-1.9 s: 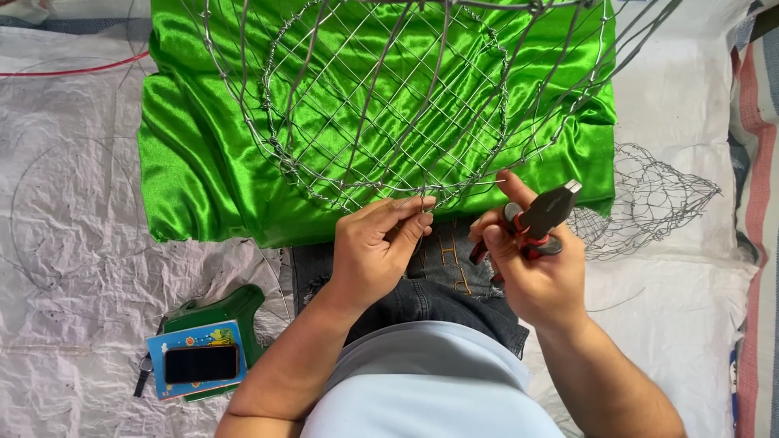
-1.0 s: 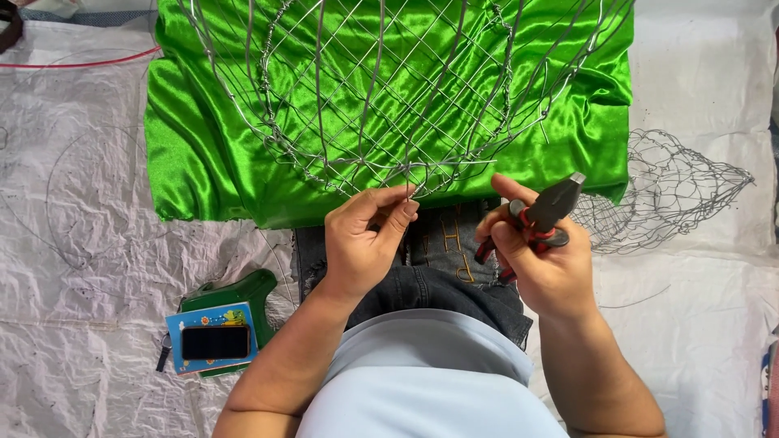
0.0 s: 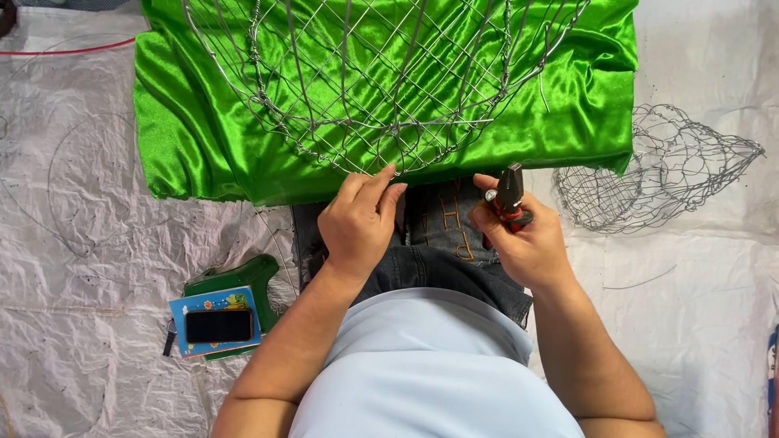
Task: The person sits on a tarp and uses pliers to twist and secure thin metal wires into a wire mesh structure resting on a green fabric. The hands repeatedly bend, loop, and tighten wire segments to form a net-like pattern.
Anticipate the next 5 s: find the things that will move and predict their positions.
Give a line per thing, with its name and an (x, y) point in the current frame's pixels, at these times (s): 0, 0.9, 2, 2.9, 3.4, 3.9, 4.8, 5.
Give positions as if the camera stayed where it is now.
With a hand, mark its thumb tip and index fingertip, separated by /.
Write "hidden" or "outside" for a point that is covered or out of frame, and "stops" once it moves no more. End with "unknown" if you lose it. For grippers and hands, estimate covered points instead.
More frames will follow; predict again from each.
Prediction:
red and black pliers: (510, 204) (515, 199) (546, 120) stops
large wire mesh basket: (382, 51) (379, 54) (377, 53) (383, 67) (385, 67) (381, 69) (383, 74) (383, 75)
left hand: (400, 183)/(391, 168) (398, 195)/(393, 199) (418, 263)/(411, 271) (430, 260)/(424, 267) (423, 259)/(423, 266) (422, 261)/(418, 263) (427, 275)/(432, 268) (430, 271)/(431, 277)
right hand: (478, 213)/(483, 183) (488, 203)/(495, 178) (500, 196)/(506, 178) (422, 275)/(419, 273) (469, 253)/(494, 240) (442, 269)/(443, 246) (437, 257)/(441, 263) (437, 263)/(447, 267)

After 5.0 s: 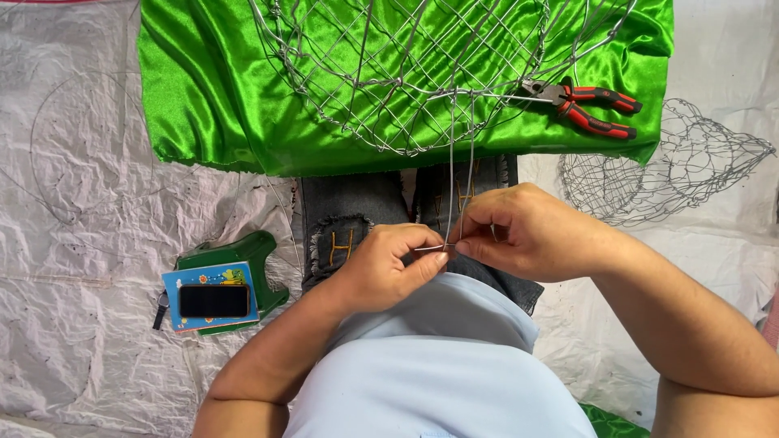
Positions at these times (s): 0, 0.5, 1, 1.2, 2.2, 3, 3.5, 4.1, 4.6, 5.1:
red and black pliers: (577, 102) (577, 102) (577, 102) (577, 102) (577, 102) (577, 102) (560, 86) (539, 257) (490, 254) (489, 259)
large wire mesh basket: (411, 40) (412, 40) (414, 35) (416, 27) (411, 35) (410, 2) (409, 4) (416, 22) (415, 24) (407, 34)
left hand: (445, 254)/(446, 260) (448, 263)/(434, 266) (441, 271)/(444, 292) (445, 270)/(450, 290) (438, 260)/(436, 269) (449, 216)/(446, 213) (444, 211)/(447, 204) (447, 219)/(450, 228) (453, 222)/(449, 239) (454, 228)/(452, 243)
right hand: (455, 245)/(465, 250) (440, 246)/(475, 252) (437, 246)/(457, 257) (443, 249)/(452, 254) (440, 255)/(459, 261) (454, 238)/(455, 207) (544, 114)/(569, 60) (513, 288)/(503, 262) (466, 264)/(453, 234) (464, 274)/(451, 251)

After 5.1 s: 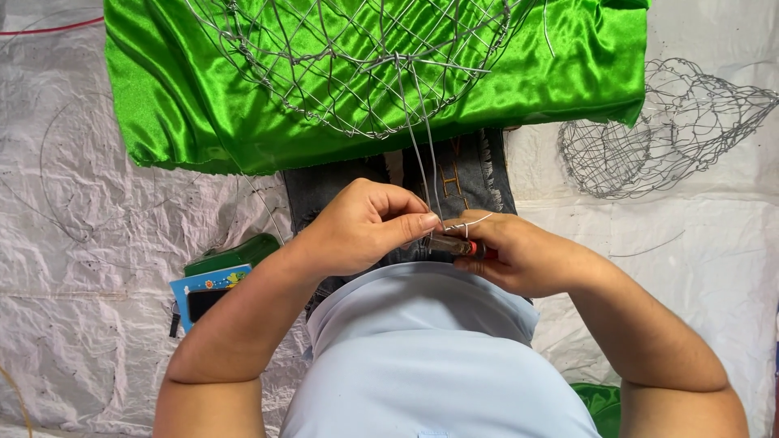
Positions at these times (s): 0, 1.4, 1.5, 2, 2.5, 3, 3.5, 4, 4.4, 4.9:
red and black pliers: (472, 248) (569, 252) (560, 257) (550, 253) (546, 254) (512, 243) (577, 248) (581, 312) (688, 304) outside
large wire mesh basket: (365, 29) (369, 27) (368, 25) (366, 27) (358, 30) (357, 36) (356, 34) outside outside outside
left hand: (432, 220)/(433, 236) (438, 225)/(442, 238) (439, 227)/(443, 236) (436, 228)/(459, 233) (478, 280)/(472, 223) (435, 269)/(426, 257) (437, 283)/(437, 258) (491, 303)/(481, 262) (533, 265)/(563, 252) (601, 175)/(611, 166)
right hand: (450, 265)/(436, 244) (520, 237)/(533, 208) (509, 238)/(519, 215) (490, 245)/(500, 238) (476, 255)/(490, 241) (458, 257)/(468, 238) (531, 246)/(527, 223) (514, 274)/(522, 266) (572, 267)/(593, 250) (652, 171)/(654, 112)

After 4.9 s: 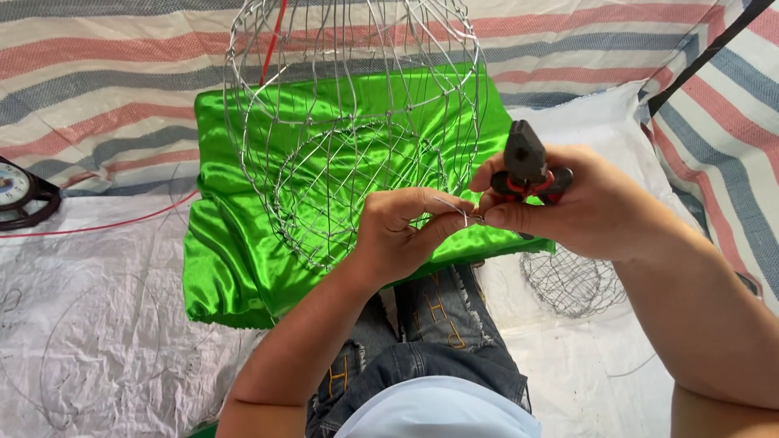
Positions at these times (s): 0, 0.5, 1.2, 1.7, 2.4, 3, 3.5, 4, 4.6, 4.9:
red and black pliers: (528, 174) (527, 174) (533, 201) (538, 299) (529, 271) (546, 271) (588, 256) (579, 249) (543, 294) (540, 288)
left hand: (466, 219)/(466, 212) (467, 217)/(462, 203) (473, 207)/(467, 210) (485, 209)/(484, 206) (492, 221)/(488, 225) (494, 227)/(509, 221) (508, 255)/(500, 244) (503, 249)/(500, 245) (496, 246)/(497, 234) (493, 243)/(498, 234)
right hand: (492, 216)/(481, 188) (492, 224)/(476, 185) (481, 211)/(486, 191) (531, 320)/(501, 310) (514, 292)/(491, 283) (526, 296)/(534, 291) (610, 273)/(564, 211) (624, 260)/(564, 204) (534, 317)/(503, 311) (522, 318)/(513, 314)

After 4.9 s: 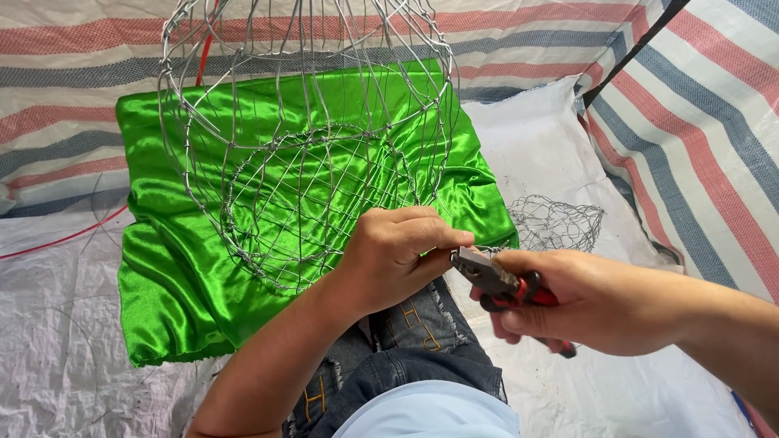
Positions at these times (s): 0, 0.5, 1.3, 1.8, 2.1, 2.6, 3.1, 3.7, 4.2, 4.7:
red and black pliers: (511, 287) (510, 280) (553, 269) (546, 262) (541, 267) (537, 312) (525, 308) (519, 298) stops
left hand: (464, 247)/(470, 239) (460, 245)/(472, 242) (481, 265)/(472, 257) (476, 255)/(452, 266) (486, 261)/(469, 261) (473, 258)/(489, 246) (473, 269)/(482, 252) (469, 260)/(490, 254) (474, 265)/(487, 259) (464, 273)/(481, 260)
right hand: (496, 319)/(486, 315) (507, 303)/(507, 271) (594, 271)/(533, 220) (572, 277)/(535, 203) (570, 274)/(541, 202) (536, 333)/(491, 311) (518, 337)/(504, 333) (510, 328)/(495, 284) (521, 325)/(509, 285) (535, 314)/(527, 282)

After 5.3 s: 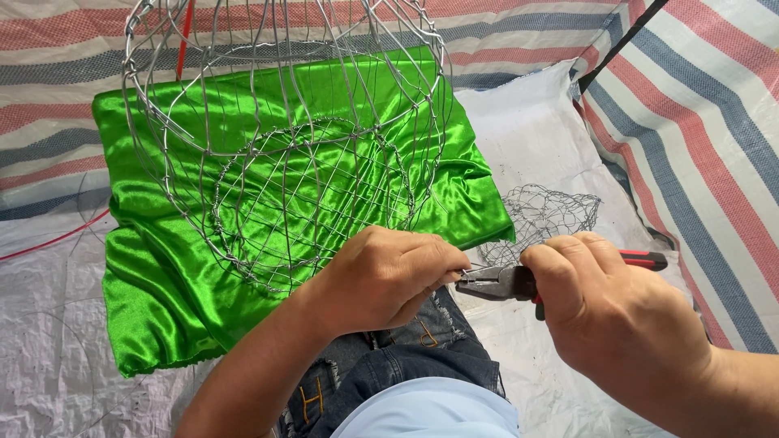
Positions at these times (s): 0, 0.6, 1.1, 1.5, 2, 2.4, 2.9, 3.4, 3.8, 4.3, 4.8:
red and black pliers: (526, 282) (553, 280) (540, 273) (548, 277) (555, 275) (544, 271) (547, 265) (510, 236) (500, 243) (490, 251) (485, 257)
large wire mesh basket: (287, 134) (284, 132) (278, 132) (277, 132) (275, 133) (275, 140) (272, 142) (268, 141) (271, 138) (277, 136) (282, 135)
left hand: (455, 272)/(463, 261) (457, 267)/(466, 265) (466, 298)/(481, 251) (472, 288)/(482, 257) (471, 281)/(466, 266) (477, 271)/(471, 259) (478, 258)/(480, 249) (472, 296)/(460, 232) (460, 264)/(437, 262) (467, 270)/(432, 276) (477, 280)/(451, 284)
right hand: (552, 263)/(542, 261) (582, 288)/(527, 242) (572, 285)/(517, 245) (578, 290)/(526, 250) (573, 291)/(535, 243) (580, 279)/(542, 216) (524, 280)/(508, 238) (474, 251)/(478, 215) (482, 250)/(471, 225) (493, 246)/(468, 229) (488, 249)/(464, 232)

